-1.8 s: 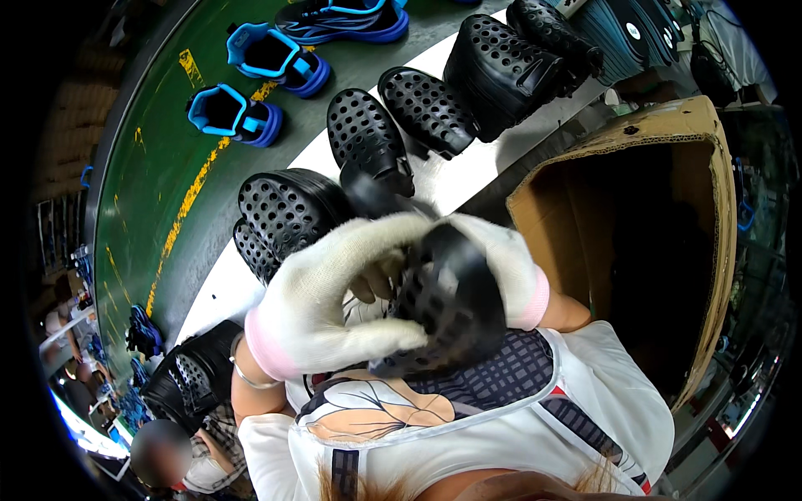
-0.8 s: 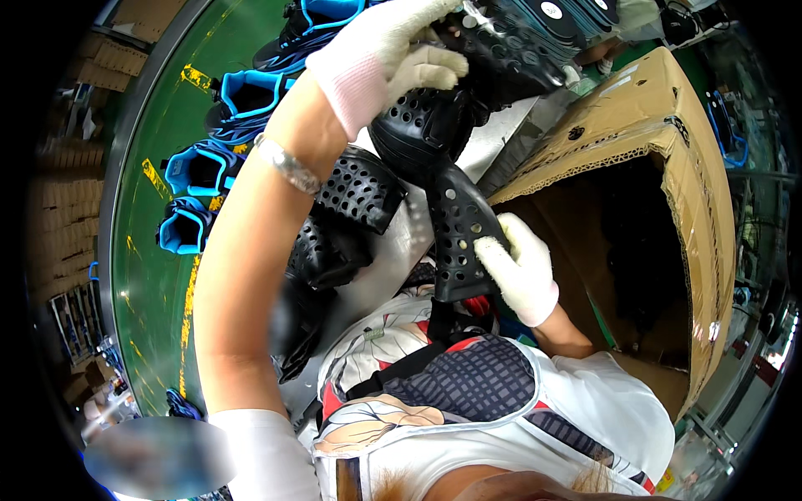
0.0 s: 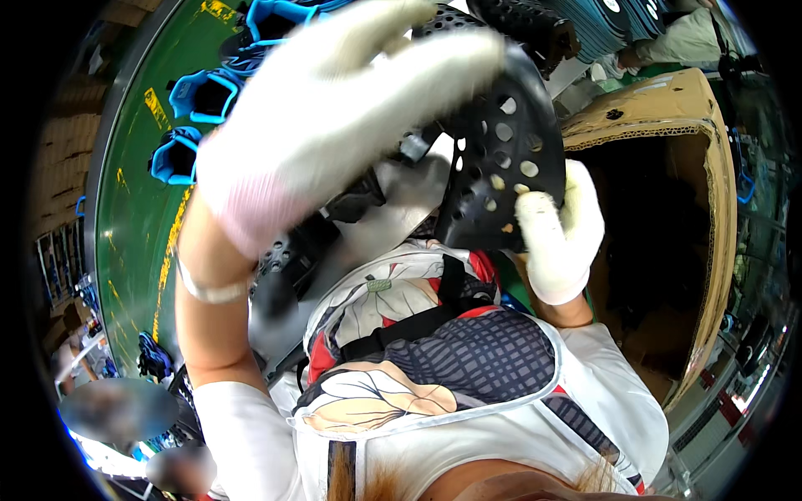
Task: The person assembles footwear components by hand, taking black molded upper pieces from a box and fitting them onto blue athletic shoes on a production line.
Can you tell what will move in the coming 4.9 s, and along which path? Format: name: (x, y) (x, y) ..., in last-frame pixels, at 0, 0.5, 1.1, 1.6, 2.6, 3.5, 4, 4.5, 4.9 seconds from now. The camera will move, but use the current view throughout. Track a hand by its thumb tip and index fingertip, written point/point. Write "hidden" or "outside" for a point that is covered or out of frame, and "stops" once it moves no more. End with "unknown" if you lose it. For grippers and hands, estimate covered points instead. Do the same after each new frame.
black perforated shoe insert: (501, 157) (269, 260) (244, 282) (241, 291) (246, 304) (176, 439) (181, 427) stops
blue and black athletic shoe: (175, 157) (175, 157) (175, 157) (175, 157) (175, 157) (175, 157) (175, 157) (175, 157) (191, 169)
left hand: (494, 73)/(440, 23) (184, 279)/(246, 212) (179, 329)/(233, 248) (199, 356)/(223, 257) (282, 395)/(197, 331) (194, 434)/(172, 450) (173, 436)/(158, 446) (208, 204)/(192, 194) (228, 165)/(221, 164)
right hand: (506, 204)/(505, 171) (335, 383)/(322, 306) (292, 370)/(277, 345) (288, 381)/(259, 361) (279, 348)/(250, 345) (287, 346)/(267, 351) (284, 339)/(269, 338) (317, 278)/(304, 269) (288, 269)/(275, 262)

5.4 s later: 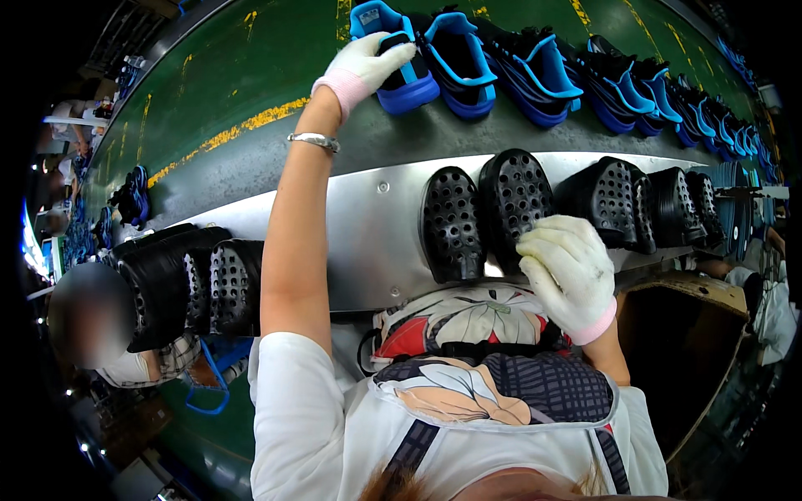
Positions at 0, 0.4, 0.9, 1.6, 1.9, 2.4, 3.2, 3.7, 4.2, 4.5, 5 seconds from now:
black perforated shoe insert: (452, 223) (452, 223) (452, 237) (410, 156) (411, 103) hidden hidden hidden hidden hidden hidden
black perforated shoe insert: (518, 203) (518, 203) (518, 203) (518, 203) (518, 203) (518, 203) (518, 203) (549, 215) (550, 245) (485, 200) (454, 100)
blue and black athletic shoe: (391, 56) (401, 100) (385, 85) (385, 85) (387, 80) (377, 89) (370, 87) (356, 94) stops
left hand: (415, 53)/(406, 56) (420, 132)/(402, 99) (402, 170)/(388, 143) (350, 107)/(369, 102) (397, 133)/(384, 121) (425, 137)/(411, 137) (407, 117)/(387, 100) (438, 166)/(427, 136) (476, 189)/(482, 154) (471, 176)/(502, 149) (447, 109)/(445, 97)
right hand: (527, 261)/(530, 250) (481, 275)/(493, 237) (478, 288)/(481, 248) (409, 180)/(442, 155) (414, 103)/(448, 90) (383, 96)/(384, 92) (551, 151)/(543, 138) (551, 267)/(559, 215) (557, 305)/(574, 252) (523, 269)/(540, 198) (481, 126)/(513, 118)

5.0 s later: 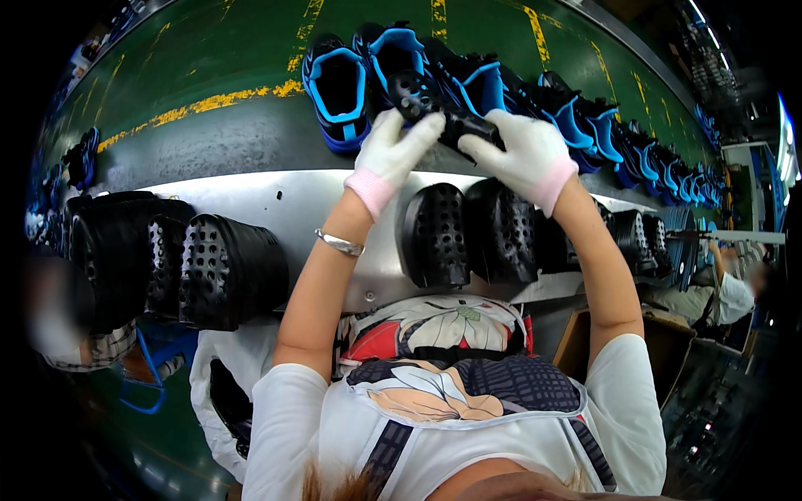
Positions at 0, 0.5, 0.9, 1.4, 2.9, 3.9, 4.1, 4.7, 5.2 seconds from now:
black perforated shoe insert: (441, 233) (441, 233) (441, 233) (441, 233) (465, 166) hidden hidden hidden hidden
blue and black athletic shoe: (396, 63) (383, 65) (391, 75) (372, 118) (350, 87) stops
blue and black athletic shoe: (474, 85) (474, 85) (474, 85) (474, 85) (474, 85) (409, 85) (413, 85) (413, 104) (377, 96)
left hand: (434, 122)/(430, 111) (418, 121)/(410, 117) (423, 123)/(403, 127) (369, 130)/(355, 132) (447, 127)/(456, 132) (456, 142)/(443, 142) (459, 143)/(439, 134) (426, 138)/(420, 96) (509, 216)/(511, 205)
right hand: (465, 142)/(490, 140) (391, 73)/(408, 72) (391, 79)/(395, 77) (464, 221)/(468, 205) (486, 208)/(502, 179) (419, 90)/(421, 89) (424, 91)/(431, 91) (536, 289)/(550, 249) (546, 309)/(565, 259)

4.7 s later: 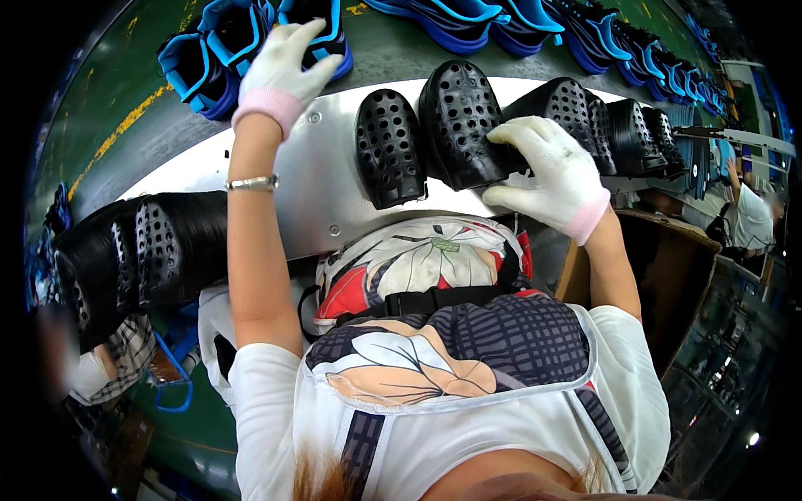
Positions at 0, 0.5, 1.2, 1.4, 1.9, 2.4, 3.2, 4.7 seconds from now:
black perforated shoe insert: (464, 123) (446, 123) (495, 61) (523, 53) (497, 38) (418, 10) hidden hidden
black perforated shoe insert: (388, 147) (388, 147) (388, 147) (388, 147) (388, 147) (388, 147) (388, 147) (412, 158)
blue and black athletic shoe: (316, 31) (254, 36) stops
blue and black athletic shoe: (439, 19) (439, 19) (439, 19) (439, 19) outside (374, 9) (374, 12) (340, 33)
left hand: (332, 57)/(317, 21) (418, 104)/(433, 96) (496, 48)/(464, 26) (530, 33)/(494, 19) (452, 48)/(433, 41) (417, 58)/(414, 44) (428, 71)/(406, 73) (360, 58)/(349, 27)
right hand: (496, 190)/(502, 139) (496, 211)/(496, 136) (521, 98)/(532, 76) (546, 88)/(548, 75) (529, 69)/(545, 62) outside (373, 20)/(397, 24) (444, 222)/(448, 182)

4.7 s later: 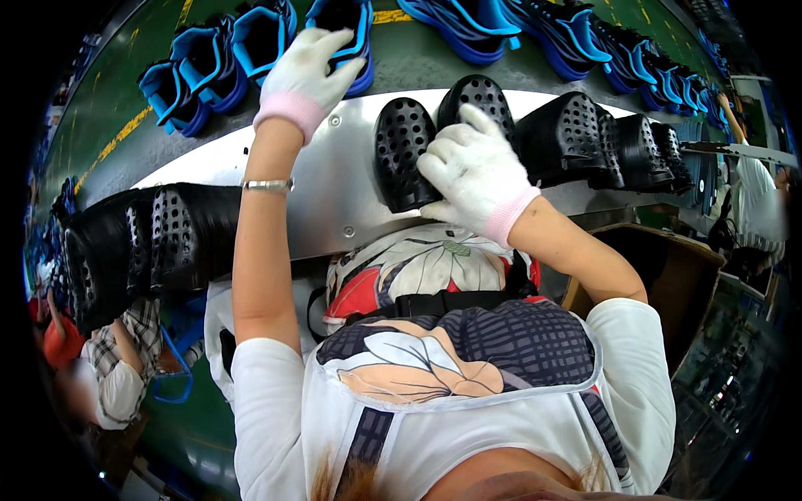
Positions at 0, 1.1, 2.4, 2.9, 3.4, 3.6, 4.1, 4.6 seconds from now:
black perforated shoe insert: (406, 150) (499, 41) hidden hidden hidden hidden hidden hidden
black perforated shoe insert: (479, 110) (479, 110) (479, 110) (479, 110) (500, 129) (500, 133) (479, 100) (472, 49)
blue and black athletic shoe: (338, 38) (313, 37) stops
blue and black athletic shoe: (461, 25) (461, 25) (420, 18) (408, 13) (406, 25) (391, 20) stops
blue and black athletic shoe: (561, 35) (561, 35) (561, 35) (486, 31) (468, 43) stops
left hand: (355, 60)/(345, 33) (475, 15)/(472, 28) (455, 63)/(434, 68) (422, 52)/(423, 44) (422, 68)/(413, 34) (416, 78)/(410, 51) (464, 60)/(505, 70) (466, 34)/(477, 47)
right hand: (433, 207)/(435, 170) (520, 60)/(542, 57) (453, 7)/(468, 12) (470, 31)/(479, 29) (515, 183)/(518, 124) (506, 187)/(512, 135) (503, 176)/(518, 100) (498, 82)/(520, 84)

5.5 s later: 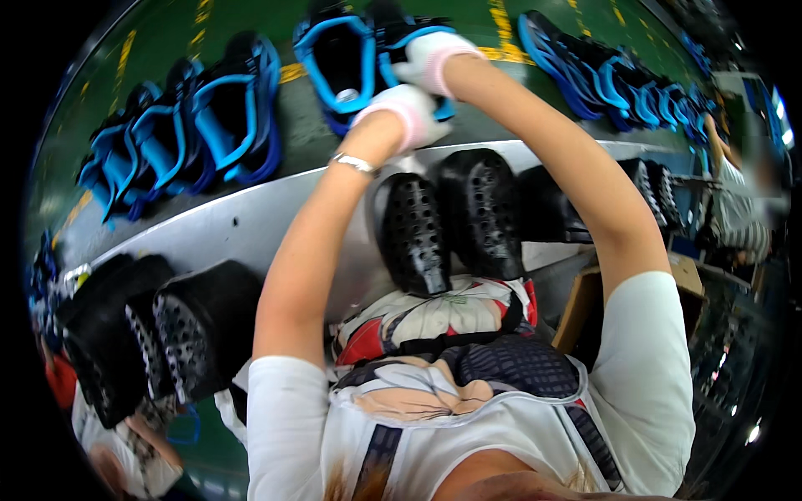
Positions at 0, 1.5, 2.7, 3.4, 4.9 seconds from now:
blue and black athletic shoe: (411, 60) (394, 49) stops
bunch of black perforated shoe inserts: hidden hidden (578, 319) (584, 319) (582, 246)
left hand: (444, 130)/(422, 124) (429, 121)/(411, 81) (502, 116)/(489, 85) (593, 289)/(619, 287) (596, 260)/(592, 229)
right hand: (411, 75)/(410, 71) (581, 355)/(589, 370) (582, 321)/(583, 318) (591, 270)/(587, 243) (596, 287)/(603, 262)

